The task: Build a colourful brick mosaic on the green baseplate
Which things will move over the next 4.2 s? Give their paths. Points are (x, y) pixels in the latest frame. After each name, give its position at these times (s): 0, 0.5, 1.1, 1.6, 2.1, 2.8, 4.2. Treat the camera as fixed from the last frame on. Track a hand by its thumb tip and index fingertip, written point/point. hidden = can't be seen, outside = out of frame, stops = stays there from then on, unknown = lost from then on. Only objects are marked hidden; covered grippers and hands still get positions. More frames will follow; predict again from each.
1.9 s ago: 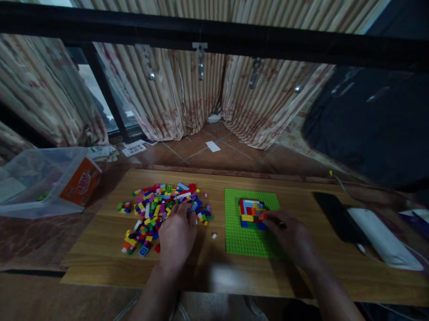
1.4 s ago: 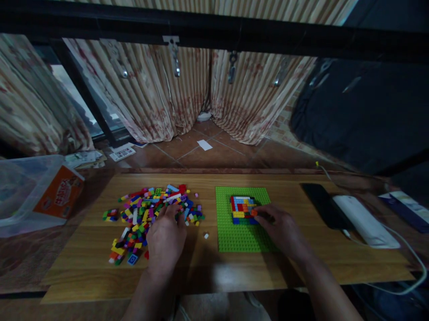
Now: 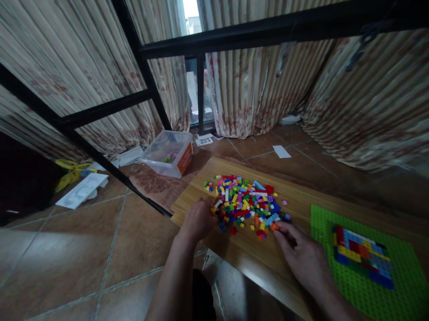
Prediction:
yellow brick: hidden (221, 200) (300, 233) (340, 250) (416, 279) (389, 271) (388, 276)
left hand: (215, 218)/(214, 211) (222, 207)/(224, 196) (299, 243)/(318, 233) (338, 264)/(359, 249) (376, 287)/(382, 267) (400, 309)/(383, 269) (335, 245)/(338, 240)
right hand: (277, 232)/(274, 226) (283, 232)/(277, 227) (309, 251)/(304, 224) (351, 265)/(343, 244) (422, 291)/(408, 272) (420, 279)/(404, 263) outside/(409, 284)

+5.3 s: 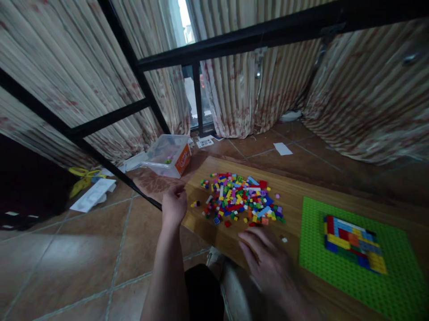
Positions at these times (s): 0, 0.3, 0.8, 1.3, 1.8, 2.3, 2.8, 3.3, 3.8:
red brick: (263, 185) (263, 185) (263, 185) (263, 185) (263, 185) (265, 181) (353, 236) (380, 247) (367, 248)
left hand: (185, 193)/(186, 186) (194, 210)/(196, 200) (213, 212)/(218, 206) (235, 218)/(240, 211) (246, 181)/(248, 178) (264, 183)/(262, 183) (370, 245)/(356, 245) (375, 254)/(371, 258) (372, 273)/(364, 249)
right hand: (245, 243)/(238, 237) (218, 249)/(208, 234) (220, 247)/(219, 224) (243, 246)/(248, 225) (259, 238)/(256, 225) (273, 240)/(267, 231) (365, 253)/(358, 236) (390, 259)/(376, 245) (377, 255)/(369, 240)

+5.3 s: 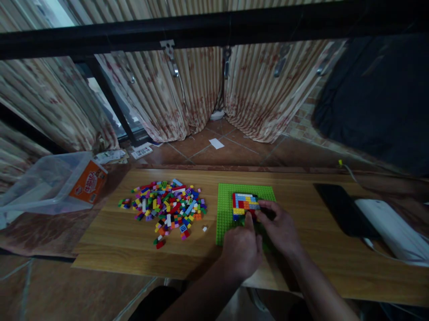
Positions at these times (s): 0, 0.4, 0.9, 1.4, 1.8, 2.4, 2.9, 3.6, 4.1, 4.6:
long light blue brick: (190, 209) (190, 209) (190, 209) (190, 209) (187, 211) (186, 210) (218, 213) (243, 221) (248, 218) (250, 217)
left hand: (259, 238)/(250, 216) (221, 203)/(225, 203) (151, 184)/(162, 187) (136, 192)/(143, 191) (143, 193)/(148, 192) (174, 199)/(177, 197) (212, 212)/(215, 216) (237, 221)/(242, 217) (239, 220)/(242, 219) (240, 220)/(241, 222)
right hand: (257, 210)/(258, 204) (283, 195)/(282, 198) (253, 202)/(252, 202) (201, 222)/(194, 214) (189, 215)/(185, 204) (191, 214)/(185, 210) (219, 217)/(214, 211) (253, 222)/(249, 222) (257, 216)/(257, 214) (259, 214)/(258, 217)

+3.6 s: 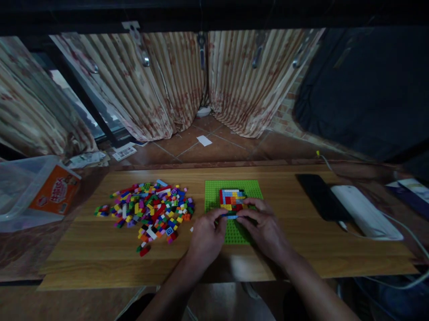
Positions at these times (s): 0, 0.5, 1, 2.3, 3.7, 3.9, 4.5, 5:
left hand: (224, 218)/(230, 213) (227, 216)/(230, 215) (227, 216)/(229, 218) (181, 199)/(186, 196) (158, 194)/(163, 196) (157, 197)/(162, 200) (157, 197)/(162, 198) (160, 205)/(166, 197)
right hand: (241, 217)/(237, 218) (244, 211)/(244, 209) (245, 209)/(245, 211) (232, 208)/(241, 198) (242, 202)/(243, 201) (241, 203)/(242, 201) (239, 204)/(240, 203) (239, 204)/(239, 204)

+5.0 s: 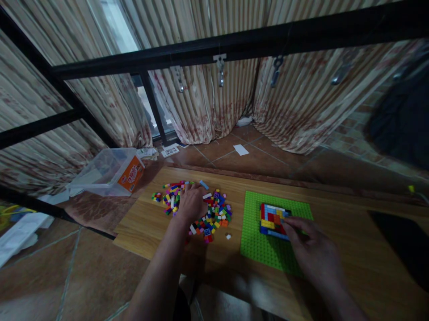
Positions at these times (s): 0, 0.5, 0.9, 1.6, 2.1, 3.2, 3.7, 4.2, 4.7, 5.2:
long white brick: (207, 196) (209, 197) (237, 201) (271, 228) (270, 222) stops
left hand: (201, 203)/(207, 197) (200, 200)/(206, 196) (231, 205)/(235, 205) (271, 220)/(268, 231) (266, 222)/(268, 229) (263, 223)/(268, 229) (262, 223)/(265, 226) (262, 223)/(265, 225) (263, 223)/(265, 226) (228, 195)/(230, 199)
right hand: (286, 224)/(284, 224) (286, 224)/(284, 224) (296, 221)/(290, 219) (279, 229)/(275, 231) (279, 229)/(275, 231) (278, 226)/(278, 225) (289, 226)/(288, 227) (285, 227)/(286, 228) (284, 228)/(285, 228) (292, 217)/(291, 219)

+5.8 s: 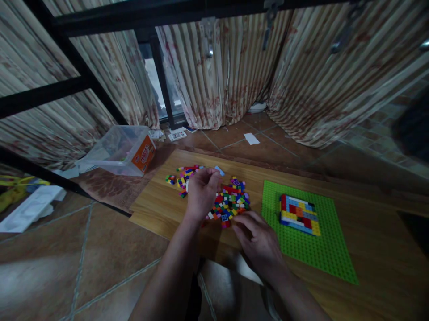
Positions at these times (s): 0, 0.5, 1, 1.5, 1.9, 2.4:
small light blue square brick: (225, 218) (224, 218) (227, 221) (258, 205) (267, 209) (280, 211)
left hand: (220, 173)/(221, 177) (217, 175)/(218, 177) (223, 177)/(223, 179) (246, 191)/(244, 196) (271, 204)/(266, 205) (285, 216)/(279, 205)
right hand: (238, 225)/(231, 222) (224, 225)/(223, 214) (226, 224)/(226, 225) (256, 209)/(258, 201) (269, 213)/(265, 207) (281, 218)/(278, 209)

